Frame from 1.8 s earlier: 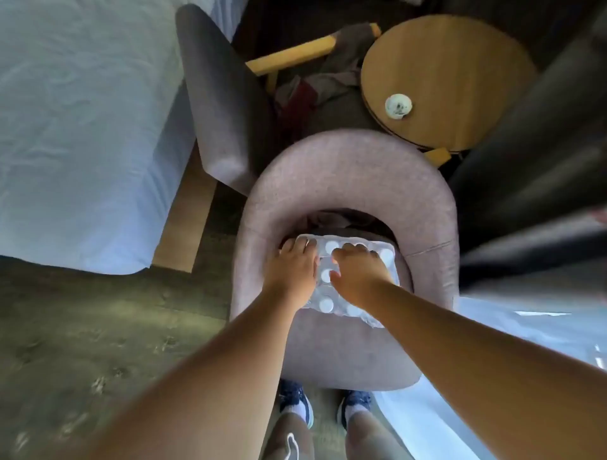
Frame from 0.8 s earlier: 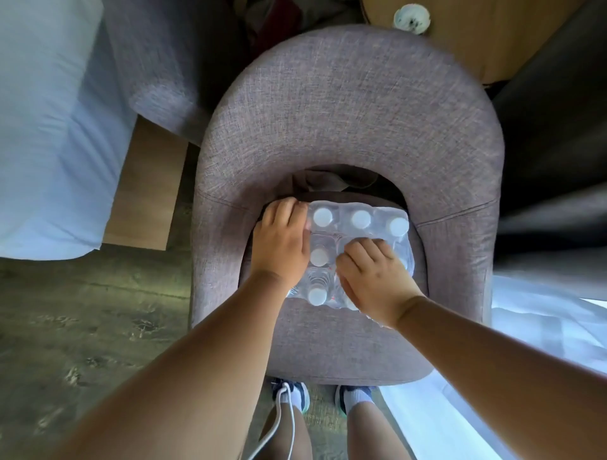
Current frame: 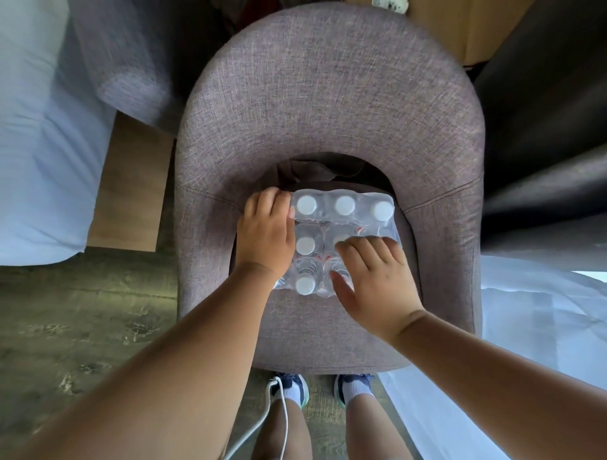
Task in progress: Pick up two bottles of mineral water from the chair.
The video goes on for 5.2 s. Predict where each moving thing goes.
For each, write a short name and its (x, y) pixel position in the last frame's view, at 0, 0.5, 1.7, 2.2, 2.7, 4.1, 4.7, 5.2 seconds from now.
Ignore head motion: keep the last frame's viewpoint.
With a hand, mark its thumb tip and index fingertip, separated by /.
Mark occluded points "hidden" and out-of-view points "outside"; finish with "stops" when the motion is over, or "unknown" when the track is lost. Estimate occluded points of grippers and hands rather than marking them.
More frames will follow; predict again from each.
clear water bottle with red and white label: (306, 248) (302, 248) (311, 206) (316, 205) (320, 201) (311, 198) (314, 199) (317, 211)
clear water bottle with red and white label: (340, 244) (340, 244) (340, 244) (340, 244) (340, 244) (361, 204) (360, 199) (357, 211)
left hand: (285, 210)/(283, 200) (285, 212)/(284, 203) (285, 216)/(287, 206) (284, 205)/(281, 195) (346, 216)/(301, 185) (338, 201)/(317, 186) (340, 201)/(320, 186) (345, 204)/(326, 197)
right hand: (338, 269)/(344, 249) (306, 263)/(309, 247) (297, 140)/(311, 144) (310, 139)/(318, 137) (315, 144)/(326, 131) (363, 200)/(369, 186) (357, 127)/(361, 130) (373, 164)/(363, 168)

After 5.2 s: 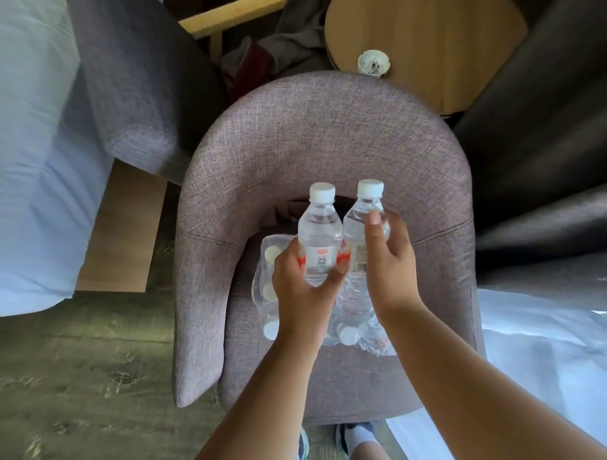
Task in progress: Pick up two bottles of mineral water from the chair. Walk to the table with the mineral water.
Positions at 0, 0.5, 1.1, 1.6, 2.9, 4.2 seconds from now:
clear water bottle with red and white label: (320, 256) (317, 241) hidden hidden hidden hidden
clear water bottle with red and white label: (360, 256) (367, 241) hidden hidden hidden hidden
left hand: (348, 249)/(327, 240) (354, 237)/(328, 221) unknown
right hand: (373, 212)/(363, 214) (381, 175)/(367, 190) unknown

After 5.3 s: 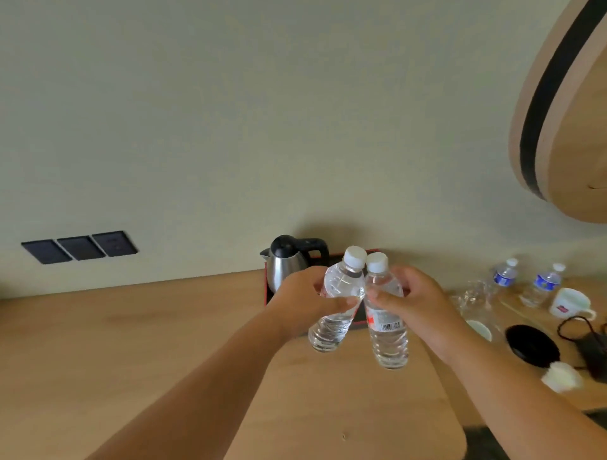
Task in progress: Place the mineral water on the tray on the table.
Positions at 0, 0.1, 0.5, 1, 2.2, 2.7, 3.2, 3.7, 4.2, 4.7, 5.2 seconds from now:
clear water bottle with red and white label: (338, 300) (345, 301) (352, 330) (349, 334) (354, 327) (353, 320) (356, 321) (355, 321) (357, 325) (358, 324) (368, 289)
clear water bottle with red and white label: (384, 311) (386, 309) (381, 333) (377, 334) (379, 326) (379, 319) (377, 319) (377, 318) (379, 320) (382, 319) (394, 282)
left hand: (355, 303)/(344, 281) (360, 307)/(349, 290) (362, 340)/(352, 330) (357, 352)/(353, 341) (350, 319)/(344, 316) (352, 311)/(343, 301) (353, 318)/(343, 311) (359, 330)/(347, 297) (350, 311)/(345, 302) (355, 311)/(348, 300) (365, 271)/(363, 263)
right hand: (367, 292)/(373, 273) (370, 297)/(374, 276) (372, 331)/(374, 313) (371, 341)/(365, 320) (369, 327)/(359, 305) (377, 320)/(364, 300) (383, 320)/(380, 311) (378, 322)/(367, 296) (385, 302)/(372, 294) (381, 298)/(376, 295) (393, 257)/(389, 259)

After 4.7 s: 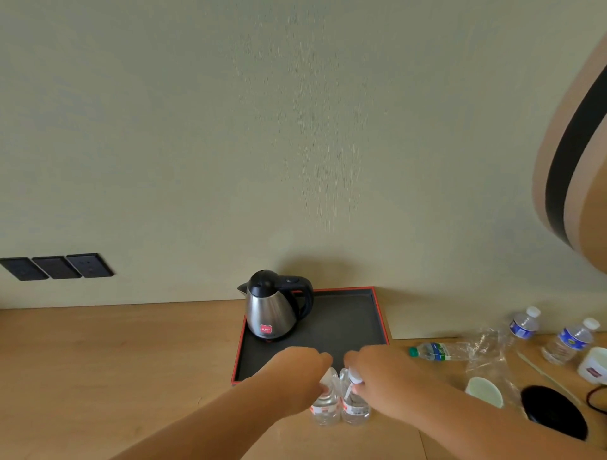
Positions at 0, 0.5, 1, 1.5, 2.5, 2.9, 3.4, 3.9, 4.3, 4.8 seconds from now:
clear water bottle with red and white label: (326, 398) (343, 355) (352, 292) (349, 273) stops
clear water bottle with red and white label: (354, 398) (373, 353) (374, 285) (370, 269) (365, 275) stops
left hand: (324, 382)/(320, 364) (341, 333)/(341, 320) (347, 272)/(349, 268) (345, 258)/(345, 253) (344, 259)/(340, 256) (337, 258)/(343, 245) (334, 254)/(335, 255) (341, 255)/(337, 260) (342, 267)/(342, 256) (345, 264)/(342, 255)
right hand: (356, 370)/(352, 364) (375, 321)/(371, 320) (379, 262)/(375, 262) (373, 248)/(371, 248) (371, 259)/(369, 261) (356, 248)/(368, 246) (362, 249)/(369, 253) (374, 258)/(369, 258) stops

